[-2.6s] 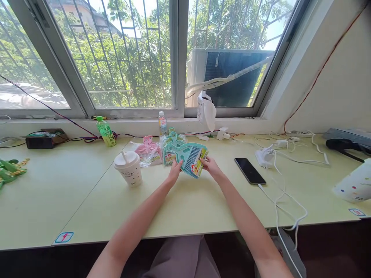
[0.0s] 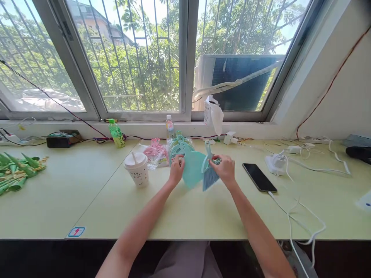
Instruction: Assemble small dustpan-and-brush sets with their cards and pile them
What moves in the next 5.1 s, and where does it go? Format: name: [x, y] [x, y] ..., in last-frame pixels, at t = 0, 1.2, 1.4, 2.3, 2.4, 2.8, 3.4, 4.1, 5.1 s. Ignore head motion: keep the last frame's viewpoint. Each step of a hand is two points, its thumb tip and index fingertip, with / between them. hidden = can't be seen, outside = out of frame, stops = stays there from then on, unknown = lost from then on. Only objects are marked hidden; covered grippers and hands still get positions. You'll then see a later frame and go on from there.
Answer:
teal dustpan: [193, 168] [203, 190] [202, 187] [193, 159] [194, 159] [195, 156] [193, 156] [195, 157] [197, 160]
small teal brush: [209, 170] [203, 186] [202, 184] [192, 159] [193, 159] [193, 156] [191, 156] [193, 157] [195, 157]
colorful label card: hidden [228, 167] [228, 167] [226, 159] [216, 161] [198, 164] [195, 163] [198, 166] [201, 166]
left hand: [184, 160]/[185, 157] [200, 174]/[198, 176] [199, 173]/[200, 173] [186, 159]/[183, 155] [187, 160]/[183, 156] [194, 164]/[185, 159] [190, 163]/[183, 156] [190, 164]/[185, 157] [194, 168]/[189, 162]
right hand: [210, 160]/[213, 161] [200, 171]/[200, 170] [202, 168]/[201, 167] [229, 155]/[226, 155] [219, 157]/[217, 153] [195, 167]/[198, 158] [205, 161]/[213, 157] [200, 168]/[203, 163] [247, 174]/[270, 169]

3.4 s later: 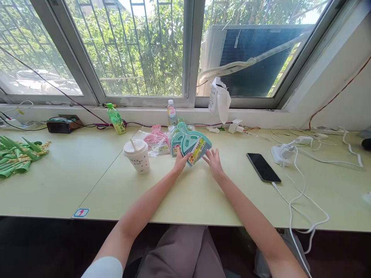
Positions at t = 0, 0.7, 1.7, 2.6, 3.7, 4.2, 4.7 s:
teal dustpan: [195, 144] [196, 145] [198, 148] [194, 146] [200, 150] stops
small teal brush: [192, 144] [195, 145] [197, 145] [193, 144] [199, 147] stops
colorful label card: [197, 151] [199, 155] [203, 155] [199, 153] [204, 157] stops
black smartphone: [263, 168] [263, 168] [260, 163] [256, 165] [247, 194] [251, 205] [251, 207]
left hand: [192, 151]/[185, 144] [191, 152]/[186, 145] [195, 156]/[190, 150] [193, 155]/[188, 147] [197, 158]/[193, 148] stops
right hand: [207, 150]/[216, 146] [202, 157]/[205, 152] [250, 163]/[275, 159] [249, 168]/[265, 157] [243, 205]/[260, 186] [249, 216]/[263, 201] [250, 218]/[259, 206]

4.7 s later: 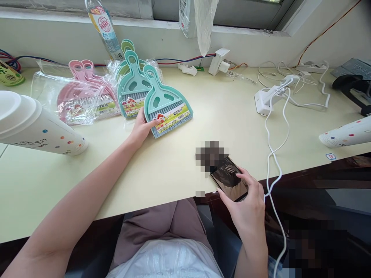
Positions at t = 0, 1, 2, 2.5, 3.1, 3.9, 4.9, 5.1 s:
teal dustpan: [166, 107] [166, 107] [164, 108] [164, 104] [175, 102] [184, 100] [177, 114] [173, 116]
small teal brush: [164, 103] [164, 103] [162, 104] [161, 101] [172, 97] [182, 94] [174, 110] [170, 112]
colorful label card: [172, 117] [172, 118] [170, 119] [170, 116] [182, 113] [190, 110] [185, 119] [181, 121]
clear plastic bag: [67, 94] [67, 94] [67, 94] [67, 94] [85, 94] [130, 86] [132, 83] [134, 84]
black smartphone: [228, 178] [227, 178] [239, 113] [245, 115] stops
left hand: [161, 121]/[155, 106] [161, 120]/[154, 106] [159, 121]/[152, 107] [158, 120]/[150, 105] [110, 98]/[112, 87] [110, 112]/[127, 107] [117, 105]/[120, 101] [121, 105]/[126, 100]
right hand: [225, 187]/[237, 175] [224, 188]/[234, 176] [234, 121]/[248, 111] [180, 113]/[183, 108] [182, 117]/[181, 114] [190, 114]/[190, 110] [186, 122]/[185, 119] [182, 124]/[180, 120]

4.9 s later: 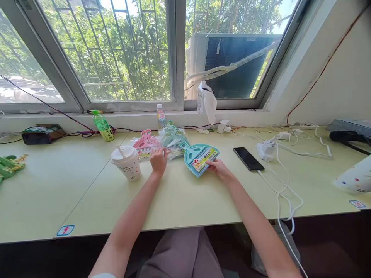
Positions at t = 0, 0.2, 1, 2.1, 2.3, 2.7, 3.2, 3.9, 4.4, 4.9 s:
teal dustpan: [199, 157] [197, 157] [197, 154] [197, 152] [198, 151] [198, 150] [200, 150] [193, 152] [196, 155] [201, 150]
small teal brush: [198, 154] [195, 155] [195, 151] [196, 150] [197, 148] [196, 148] [199, 148] [192, 150] [194, 152] [201, 147]
colorful label card: [205, 160] [202, 161] [202, 159] [202, 158] [203, 158] [202, 157] [202, 158] [196, 158] [198, 161] [202, 158]
clear plastic bag: [171, 139] [173, 140] [185, 141] [194, 145] [197, 149] [198, 151] [200, 153] [193, 154] [196, 156] [202, 152]
left hand: [166, 151]/[167, 149] [169, 151]/[171, 148] [184, 152]/[181, 144] [189, 156]/[194, 157] [197, 162]/[200, 160] [199, 165]/[196, 160] [197, 164]/[195, 160] [184, 162]/[186, 161] [189, 167]/[190, 159] [197, 170]/[190, 150]
right hand: [205, 162]/[205, 160] [203, 163]/[202, 160] [202, 161]/[200, 159] [203, 161]/[202, 158] [204, 159]/[203, 157] [203, 159]/[203, 157] [205, 159]/[204, 158] [209, 158]/[208, 154] [209, 157]/[211, 156] [213, 158]/[213, 152]

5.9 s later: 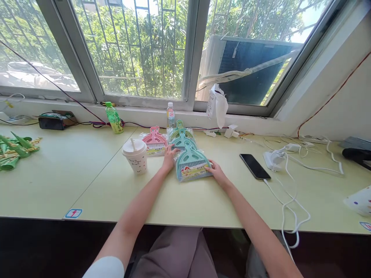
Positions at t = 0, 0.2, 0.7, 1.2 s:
teal dustpan: [192, 163] [186, 158] [183, 148] [184, 144]
small teal brush: [192, 160] [186, 155] [182, 145] [183, 142]
colorful label card: [194, 170] [188, 165] [184, 156] [185, 151]
clear plastic bag: [192, 164] [186, 160] [183, 150] [184, 146]
left hand: [179, 156]/[180, 151] [178, 153]/[178, 149] [174, 147]/[167, 139] [174, 146]/[173, 139]
right hand: [205, 166]/[205, 159] [198, 161]/[200, 156] [196, 153]/[197, 150] [198, 151]/[199, 148]

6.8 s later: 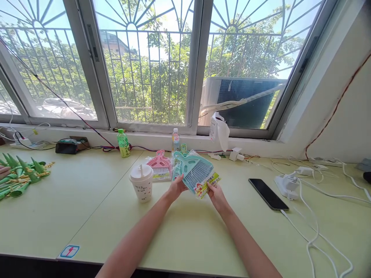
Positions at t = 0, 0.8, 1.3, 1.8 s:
teal dustpan: [197, 172] [214, 172] [208, 175] [201, 180]
small teal brush: [196, 171] [213, 169] [207, 172] [200, 179]
colorful label card: [207, 185] [218, 181] [213, 182] [211, 190]
clear plastic bag: [188, 164] [174, 164] [165, 164] [169, 172]
right hand: [210, 180]/[206, 178] [218, 180]/[220, 178] [214, 181]/[216, 180] [211, 186]/[211, 183]

